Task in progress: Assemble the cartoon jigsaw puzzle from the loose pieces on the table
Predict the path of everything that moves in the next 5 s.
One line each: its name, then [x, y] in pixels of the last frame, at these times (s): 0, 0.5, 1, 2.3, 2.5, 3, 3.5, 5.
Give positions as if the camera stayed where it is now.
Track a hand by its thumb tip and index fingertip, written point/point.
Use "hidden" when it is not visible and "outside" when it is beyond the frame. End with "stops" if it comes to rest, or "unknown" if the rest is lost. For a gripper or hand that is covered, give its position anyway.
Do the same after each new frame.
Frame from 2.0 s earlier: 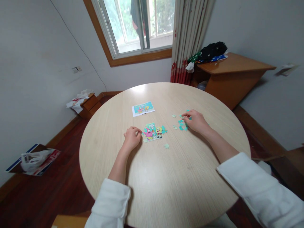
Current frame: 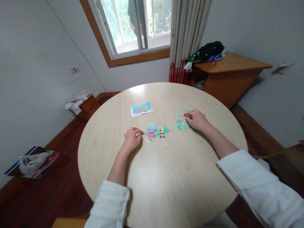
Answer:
right hand: [186, 117]/[183, 116] [185, 117]/[181, 116] [175, 124]/[172, 124] [180, 119]/[178, 119] [189, 115]/[186, 115] [195, 115]/[192, 116] unknown

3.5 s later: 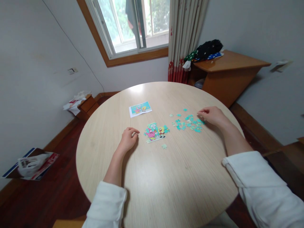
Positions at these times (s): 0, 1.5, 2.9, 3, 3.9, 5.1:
teal puzzle piece: [179, 115] [179, 115] [178, 114] [178, 114] [173, 113] [159, 123]

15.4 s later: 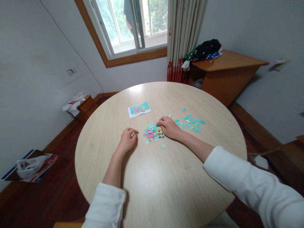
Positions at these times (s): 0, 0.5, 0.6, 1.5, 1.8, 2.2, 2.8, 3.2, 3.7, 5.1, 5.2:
left hand: [135, 134]/[138, 134] [135, 134]/[138, 134] [135, 134]/[138, 134] [135, 134]/[139, 134] [135, 134]/[138, 134] [135, 134]/[139, 134] [135, 134]/[138, 134] [135, 135]/[138, 134] [133, 129]/[131, 137] [124, 126]/[125, 131] [123, 127]/[124, 127]

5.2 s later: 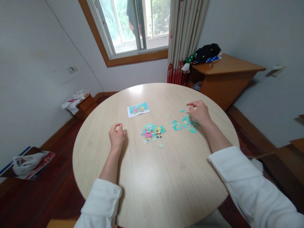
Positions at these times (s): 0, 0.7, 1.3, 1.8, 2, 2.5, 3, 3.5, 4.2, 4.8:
right hand: [190, 108]/[185, 106] [188, 110]/[184, 108] [186, 111]/[182, 109] [184, 112]/[179, 111] [184, 112]/[179, 111] [183, 113]/[179, 112] [172, 116]/[170, 116] [169, 117]/[169, 117] stops

